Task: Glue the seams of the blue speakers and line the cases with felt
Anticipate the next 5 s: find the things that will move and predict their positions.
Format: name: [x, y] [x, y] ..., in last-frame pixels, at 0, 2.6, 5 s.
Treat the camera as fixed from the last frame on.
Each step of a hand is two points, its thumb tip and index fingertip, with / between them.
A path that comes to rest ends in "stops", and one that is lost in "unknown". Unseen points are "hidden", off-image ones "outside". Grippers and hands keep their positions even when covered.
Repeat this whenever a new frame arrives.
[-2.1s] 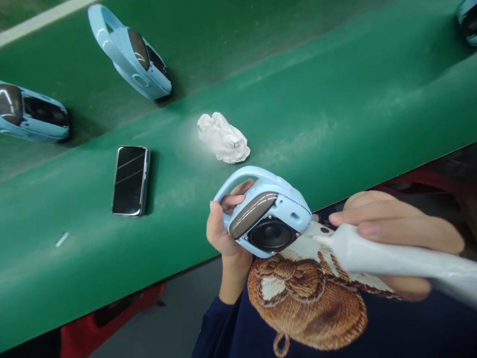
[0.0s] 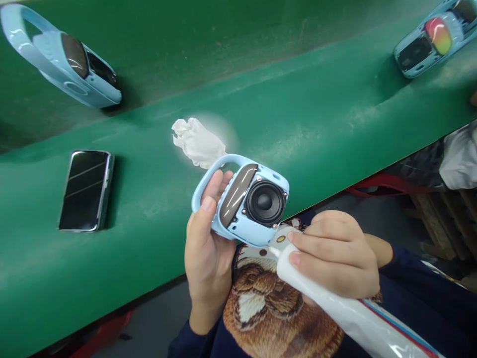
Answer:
light blue speaker with handle: [244, 202] [142, 11] [142, 11]
left hand: [210, 193]/[217, 174] [277, 196]/[280, 178] [260, 184]/[269, 172]

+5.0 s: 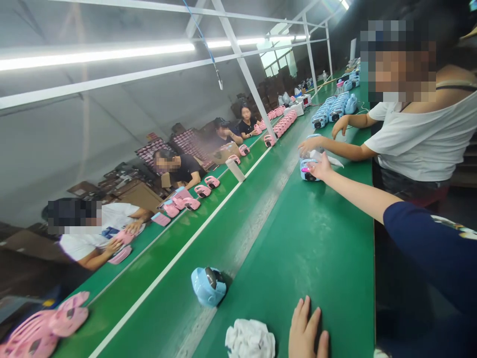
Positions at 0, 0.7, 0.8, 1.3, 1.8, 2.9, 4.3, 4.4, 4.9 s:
light blue speaker with handle and colored light panel: hidden [302, 246] [301, 276] [297, 298] [299, 308] [292, 311] [289, 311] [289, 310] [285, 290]
white glue tube: hidden [319, 212] [315, 234] [330, 252] [353, 265] [331, 274] [341, 287] [342, 287] [338, 298]
left hand: [323, 335]/[318, 311] [307, 306]/[290, 281] [314, 306]/[286, 277] [295, 312]/[291, 298] [280, 313]/[285, 302] [271, 315]/[281, 313] [264, 314]/[274, 307] [265, 313]/[273, 306] [278, 298]/[273, 286]

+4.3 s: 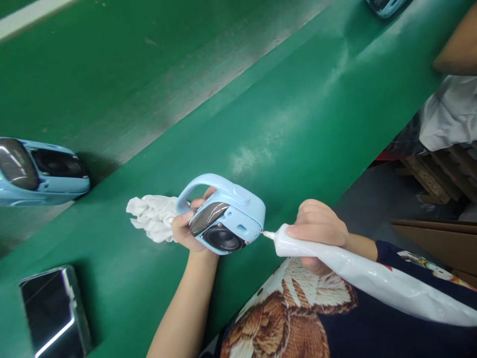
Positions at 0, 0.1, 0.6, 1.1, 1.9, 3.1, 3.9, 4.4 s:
light blue speaker with handle and colored light panel: [224, 217] [225, 217] [234, 206] [236, 217] [231, 227] [223, 250] [159, 325] outside
white glue tube: [369, 277] [370, 276] [366, 307] [337, 356] outside [368, 250] [331, 216] [331, 216]
left hand: [184, 211]/[202, 204] [186, 211]/[202, 203] [214, 213]/[210, 189] [223, 227]/[214, 198] [186, 222]/[207, 202] [150, 242]/[189, 217] unknown
right hand: [305, 266]/[285, 237] [302, 262]/[283, 233] [300, 286]/[285, 247] [274, 309]/[263, 272] [318, 340]/[290, 289] [356, 244]/[311, 227] [226, 319]/[225, 302] [237, 338]/[238, 334]

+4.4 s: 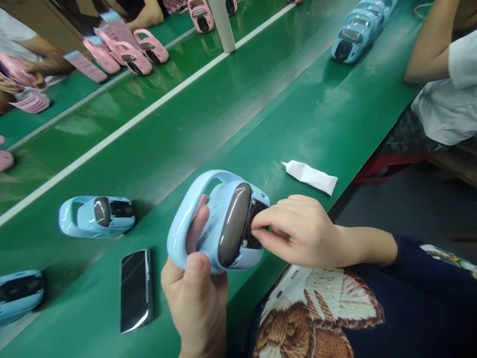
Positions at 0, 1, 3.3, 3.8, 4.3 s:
light blue speaker with handle and colored light panel: [222, 223] [234, 217] hidden [250, 208] [250, 208]
left hand: [185, 248]/[204, 216] [204, 238]/[221, 208] unknown
right hand: [255, 227]/[256, 232] [266, 222]/[267, 229] [275, 215]/[274, 220] [285, 216]/[285, 225] [282, 215]/[281, 221]

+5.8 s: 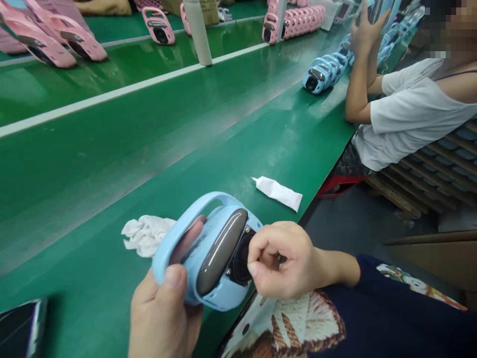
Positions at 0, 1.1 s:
left hand: [178, 254]/[190, 232] [162, 263]/[186, 231]

